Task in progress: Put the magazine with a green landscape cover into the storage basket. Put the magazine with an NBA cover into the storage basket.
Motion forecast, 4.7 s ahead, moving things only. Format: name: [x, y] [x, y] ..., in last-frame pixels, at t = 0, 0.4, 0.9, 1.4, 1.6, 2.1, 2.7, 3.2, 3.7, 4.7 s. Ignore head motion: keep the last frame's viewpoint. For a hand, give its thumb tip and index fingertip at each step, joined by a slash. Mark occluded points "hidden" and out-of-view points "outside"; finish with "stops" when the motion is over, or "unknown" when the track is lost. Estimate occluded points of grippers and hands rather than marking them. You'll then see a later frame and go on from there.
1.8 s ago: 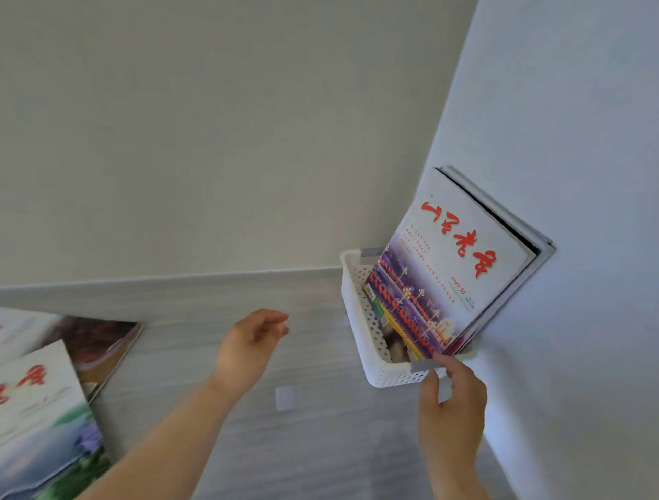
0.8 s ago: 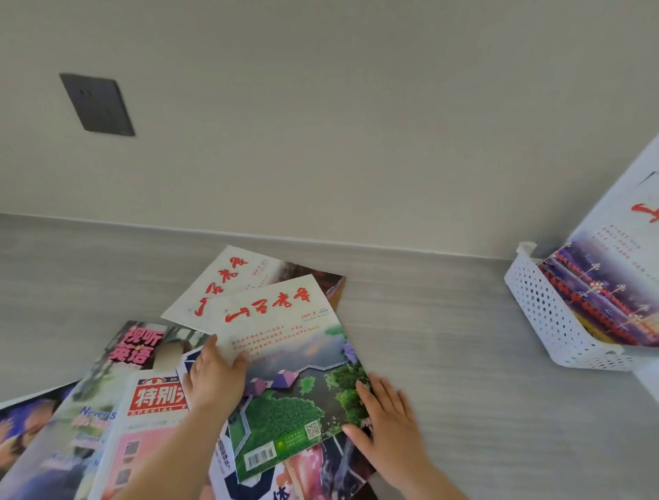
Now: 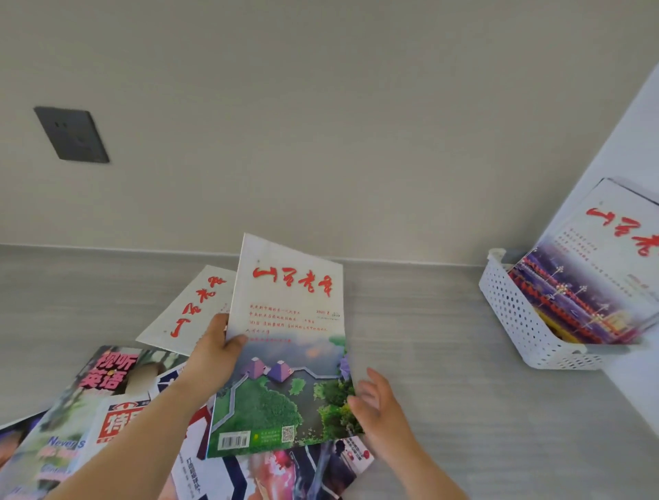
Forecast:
magazine with green landscape cover: [285, 348] [423, 306] [598, 235] [610, 244] [609, 263] [584, 273] [606, 272] [600, 274] stops
white NBA magazine: [263, 472] [263, 472] [263, 472] [263, 472] [263, 472] [263, 472] [263, 472] [263, 472] [267, 438] [276, 419]
left hand: [239, 333]/[237, 318] [356, 297]/[357, 282] [505, 222]/[503, 215] [538, 219]/[534, 214] [536, 235]/[535, 231] [547, 249]/[529, 228] [561, 264]/[538, 243] [465, 311]/[481, 311] [247, 386]/[229, 356] [230, 362]/[237, 352]
right hand: [344, 394]/[361, 364] [473, 361]/[468, 346] [633, 311]/[627, 299] [620, 310]/[613, 315] [609, 323]/[611, 325] [596, 326]/[597, 321] [598, 338]/[617, 333] [531, 387]/[529, 371] [331, 436]/[346, 388] [321, 435]/[349, 385]

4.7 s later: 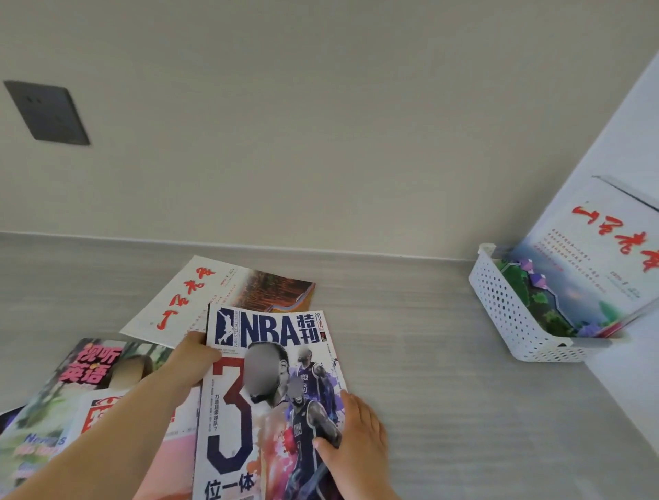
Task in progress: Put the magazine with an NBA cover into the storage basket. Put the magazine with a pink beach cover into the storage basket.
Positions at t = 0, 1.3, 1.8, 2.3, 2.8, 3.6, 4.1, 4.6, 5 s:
white NBA magazine: [270, 412] [581, 218] [573, 231] [535, 271] [551, 279] [570, 268] stops
magazine with pink cover: [165, 459] [165, 459] [165, 459] [165, 459] [165, 459] [165, 459] [157, 480] [184, 478] [240, 416]
left hand: [220, 355]/[228, 345] [547, 152]/[543, 147] [550, 161]/[550, 160] [531, 202]/[533, 200] [578, 244]/[560, 224] [363, 343]/[372, 342] [186, 409]/[129, 379] [162, 407]/[143, 378] [203, 320]/[214, 316]
right hand: [313, 428]/[342, 377] outside [651, 266]/outside [590, 307]/[599, 311] [606, 306]/[616, 325] [478, 353]/[477, 356] outside/[258, 472] [259, 461]/[271, 397] [334, 374]/[302, 381]

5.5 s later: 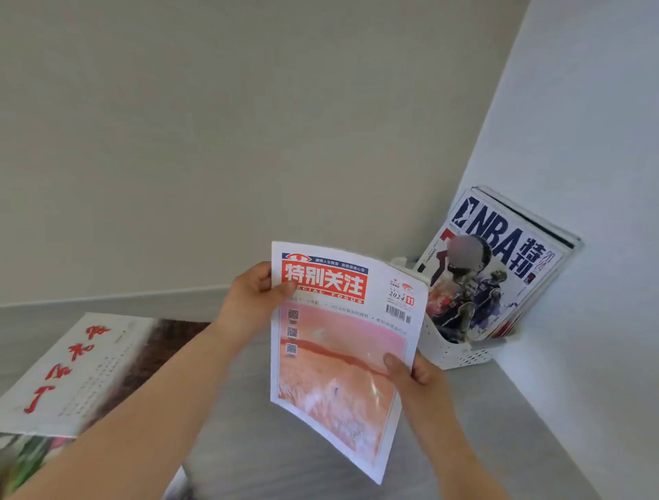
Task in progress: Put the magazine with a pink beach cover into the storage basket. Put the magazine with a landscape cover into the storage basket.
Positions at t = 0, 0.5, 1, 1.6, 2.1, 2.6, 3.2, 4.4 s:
magazine with pink cover: [342, 350] [485, 240] [455, 275] stops
magazine with autumn landscape cover: [108, 366] [108, 366] [108, 366] [108, 366] [108, 366] [108, 366] [178, 373] [188, 341]
left hand: [290, 284]/[296, 276] [438, 203]/[436, 199] [428, 239]/[429, 237] [437, 257]/[444, 240] [400, 284]/[401, 270] [185, 399]/[201, 388] [23, 423]/outside [74, 356]/[72, 335]
right hand: [380, 357]/[375, 355] [510, 270]/[511, 265] [475, 302]/[475, 298] [476, 307]/[474, 314] [478, 329]/[472, 319] [319, 407]/[315, 389] outside/[162, 453] [173, 431]/[184, 378]

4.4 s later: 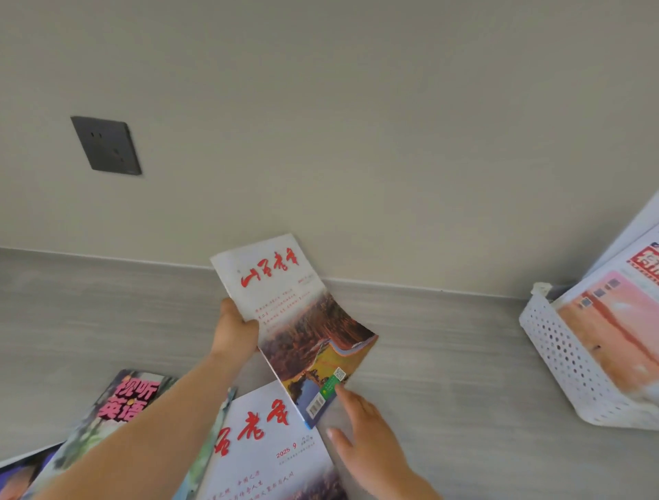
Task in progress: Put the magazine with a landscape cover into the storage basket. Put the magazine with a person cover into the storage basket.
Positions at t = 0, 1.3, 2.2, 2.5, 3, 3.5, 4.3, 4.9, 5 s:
magazine with autumn landscape cover: [293, 325] [580, 262] [566, 320] [564, 319] [581, 320] [629, 309] stops
magazine with autumn landscape cover: [273, 459] [273, 459] [273, 459] [273, 459] [273, 459] [273, 459] outside outside outside
left hand: [245, 325]/[242, 305] [608, 222]/[599, 208] [603, 265]/[598, 257] [610, 275]/[584, 252] [621, 314]/[600, 294] [462, 369]/[463, 362] [222, 458]/[180, 412] [234, 442]/[197, 404] [235, 439]/[199, 403]
right hand: [325, 417]/[333, 367] outside [654, 373]/[657, 386] outside outside [602, 424]/[592, 399] [319, 485]/[340, 462] [348, 479]/[365, 491] [389, 475]/[405, 489]

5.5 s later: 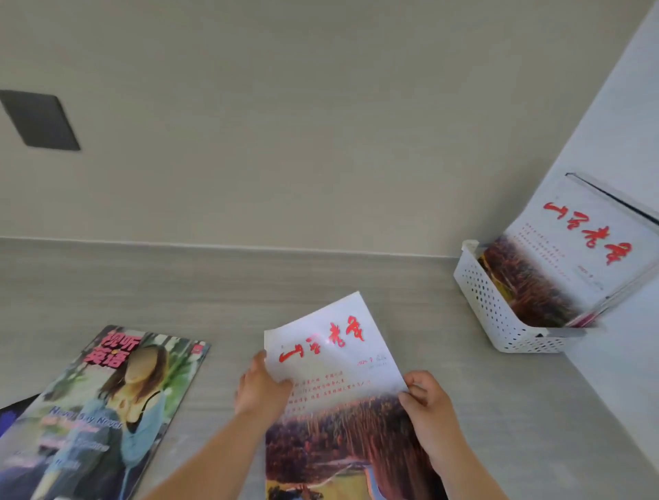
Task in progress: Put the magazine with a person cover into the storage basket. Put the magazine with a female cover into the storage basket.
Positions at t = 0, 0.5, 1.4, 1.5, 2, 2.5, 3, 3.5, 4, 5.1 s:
magazine with autumn landscape cover: [345, 407] [465, 274] [531, 264] [527, 269] [533, 272] [535, 261] stops
magazine with woman on cover: [103, 418] [103, 418] [103, 418] [103, 418] [103, 418] [103, 418] [108, 433] [142, 426] [222, 321] [556, 234]
left hand: [285, 376]/[262, 349] [410, 233]/[412, 219] [507, 212]/[526, 208] [509, 217]/[520, 215] [518, 232]/[512, 224] [435, 260]/[442, 256] [144, 375]/[139, 358] [90, 383]/[69, 350] [155, 287]/[158, 278] [520, 191]/[527, 188]
right hand: [400, 397]/[397, 387] [538, 309]/[534, 290] [562, 306]/[563, 300] [559, 307]/[559, 301] [573, 305]/[598, 315] [526, 329]/[525, 317] [213, 446]/[217, 379] [140, 479]/[154, 438] [256, 382]/[246, 360] [557, 292]/[576, 302]

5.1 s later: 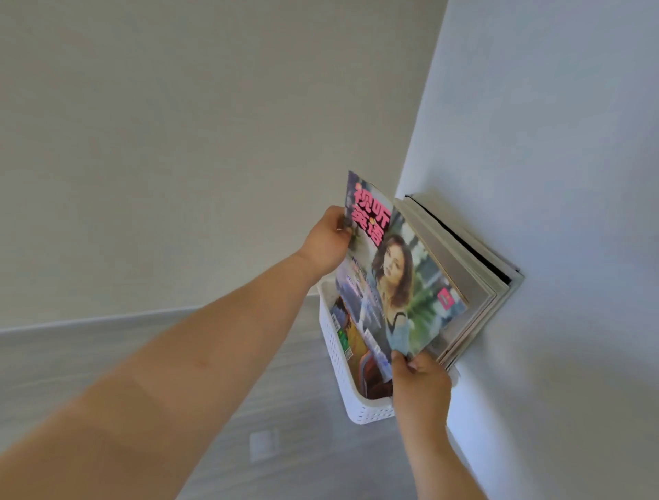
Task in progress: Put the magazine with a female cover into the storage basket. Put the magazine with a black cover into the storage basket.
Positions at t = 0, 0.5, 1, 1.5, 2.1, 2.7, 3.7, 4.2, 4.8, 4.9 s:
magazine with woman on cover: [383, 278] [377, 296] [394, 300] [397, 300] [395, 305] [324, 349] hidden hidden hidden hidden
left hand: [343, 225]/[353, 220] [352, 261]/[352, 242] [374, 223]/[379, 241] [375, 213]/[391, 233] [338, 252]/[345, 261] outside outside outside outside outside
right hand: [396, 350]/[402, 375] [384, 341]/[385, 342] [402, 365]/[458, 349] [390, 343]/[462, 340] [403, 371]/[464, 346] outside outside outside outside outside

